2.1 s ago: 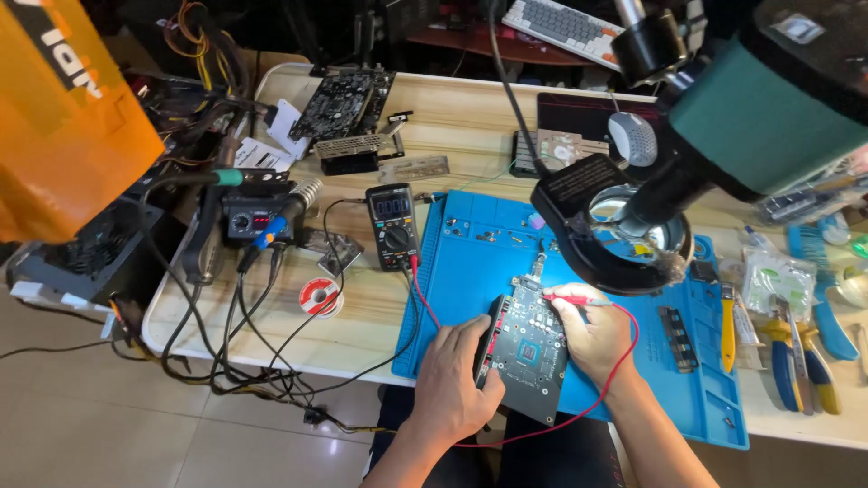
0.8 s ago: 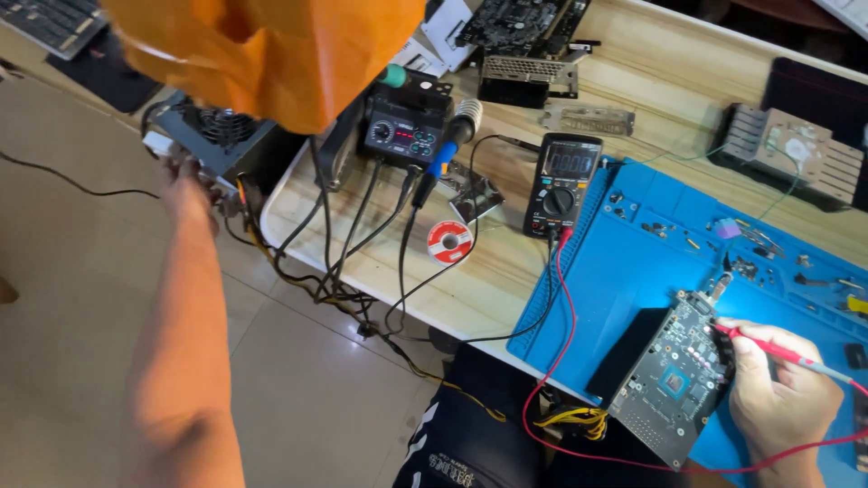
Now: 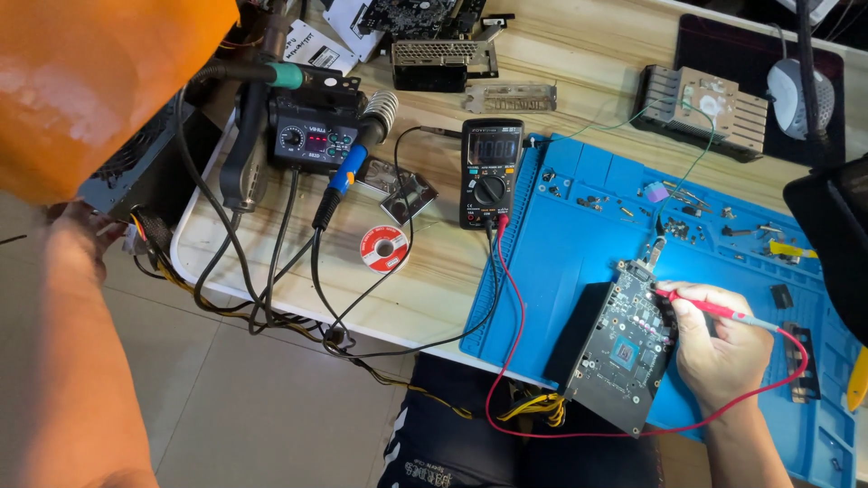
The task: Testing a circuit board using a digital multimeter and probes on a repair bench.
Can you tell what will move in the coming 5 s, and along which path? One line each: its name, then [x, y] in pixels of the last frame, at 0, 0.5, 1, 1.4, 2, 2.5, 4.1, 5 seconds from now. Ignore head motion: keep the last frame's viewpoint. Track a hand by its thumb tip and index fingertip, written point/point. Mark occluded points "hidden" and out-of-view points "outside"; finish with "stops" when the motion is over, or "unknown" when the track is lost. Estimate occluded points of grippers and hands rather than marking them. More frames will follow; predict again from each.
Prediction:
red multimeter probe: [708, 308] [706, 307] [699, 306] [695, 303] [695, 299] [693, 298] [689, 299] [685, 296]
left hand: [58, 245]/[85, 208] [60, 220]/[57, 199] [94, 265]/[119, 226] [73, 194]/[59, 183] [86, 205]/[64, 182] [85, 202]/[73, 184] [83, 204]/[60, 184] [78, 189]/[58, 185]
right hand: [679, 297]/[675, 298] [679, 298]/[678, 299] [675, 296]/[671, 297] [670, 295]/[663, 293] [670, 292]/[660, 289] [670, 292]/[661, 289] [668, 291]/[657, 285] [667, 291]/[649, 287]

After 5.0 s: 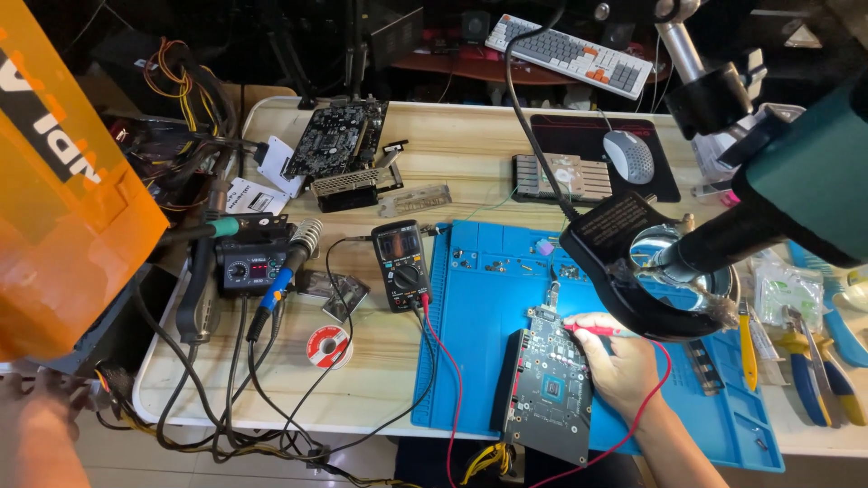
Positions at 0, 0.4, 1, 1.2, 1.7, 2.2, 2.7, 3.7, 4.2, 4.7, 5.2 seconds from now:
left hand: [37, 361]/[16, 362] [49, 362]/[11, 360] [36, 366]/[6, 360] [43, 360]/[0, 360] [39, 364]/[26, 358] [40, 365]/[19, 357] [37, 365]/[16, 359] [38, 368]/[6, 362] [39, 365]/[20, 359] [56, 404]/[52, 391] [47, 389]/[8, 353]

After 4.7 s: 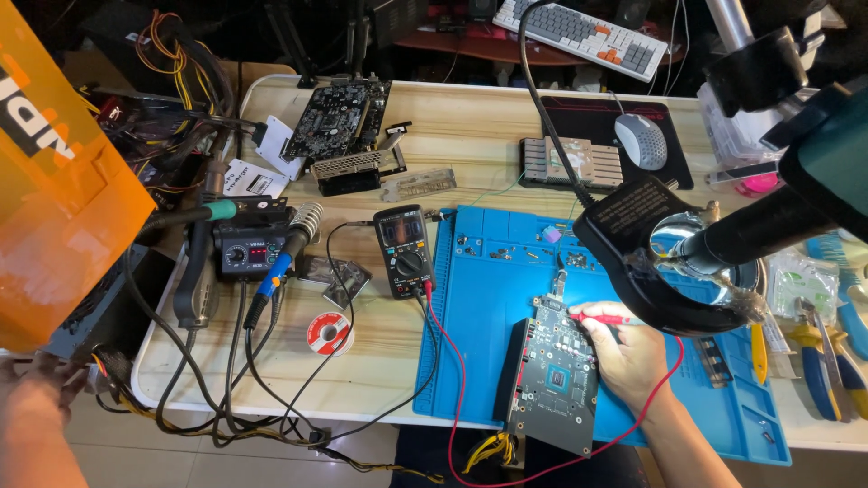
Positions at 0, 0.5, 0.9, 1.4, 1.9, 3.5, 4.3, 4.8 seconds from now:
left hand: [58, 387]/[53, 373] [48, 371]/[7, 335] [18, 367]/[52, 341] [32, 372]/[39, 352] [50, 361]/[51, 342] [45, 362]/[55, 350] [12, 405]/[48, 377] [12, 341]/[34, 334]

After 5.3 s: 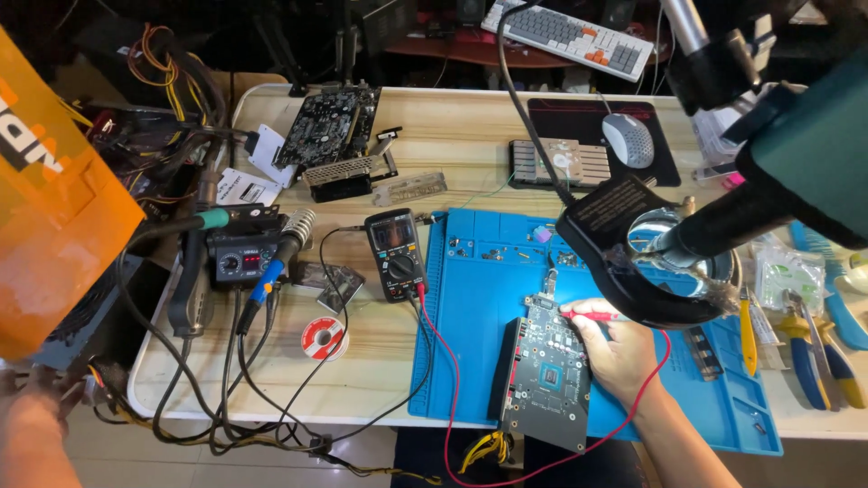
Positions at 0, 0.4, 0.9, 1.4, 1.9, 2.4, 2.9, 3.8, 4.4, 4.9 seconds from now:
left hand: [18, 409]/[58, 402] [49, 420]/[26, 402] [43, 425]/[23, 402] [33, 352]/[19, 358] [37, 361]/outside [45, 366]/[11, 359] [39, 357]/outside stops

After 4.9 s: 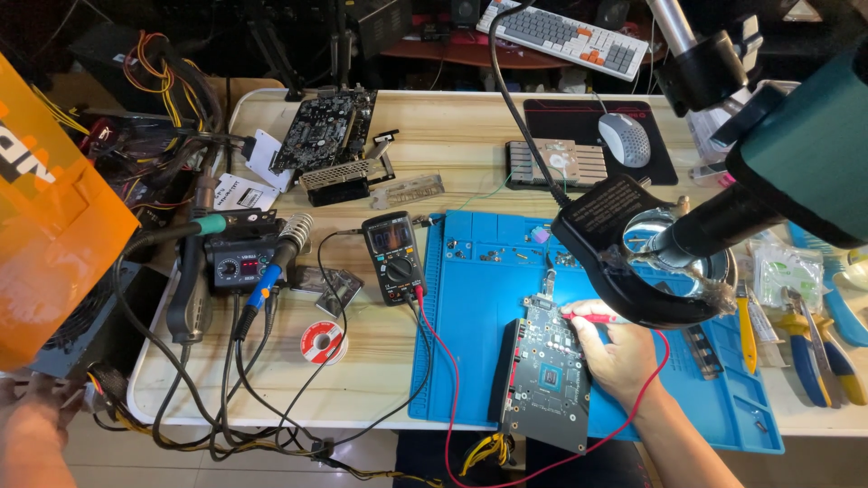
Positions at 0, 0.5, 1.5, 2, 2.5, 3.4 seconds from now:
left hand: [41, 358]/outside [43, 356]/outside [38, 365]/outside [45, 413]/[35, 390] [45, 425]/[52, 390] [38, 389]/[37, 356]

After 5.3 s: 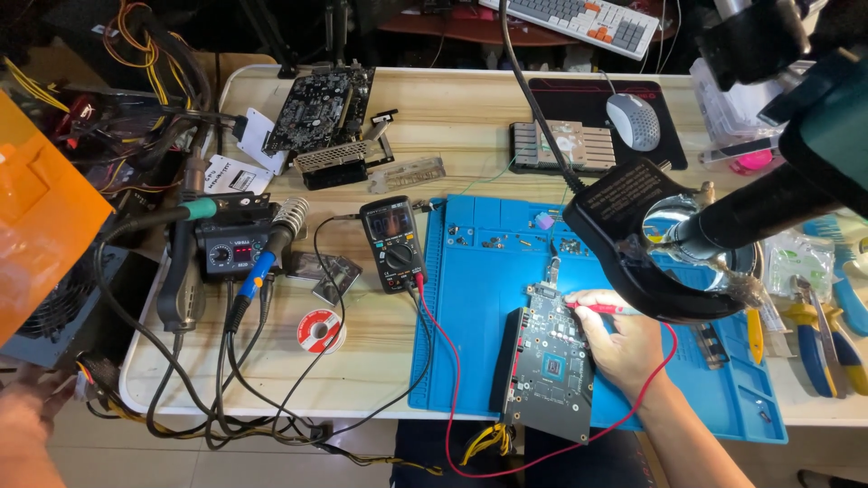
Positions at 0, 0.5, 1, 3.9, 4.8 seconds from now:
left hand: [39, 410]/[33, 388] [36, 372]/[49, 350] [53, 408]/[61, 383] [51, 406]/[66, 377] [35, 360]/[52, 342]

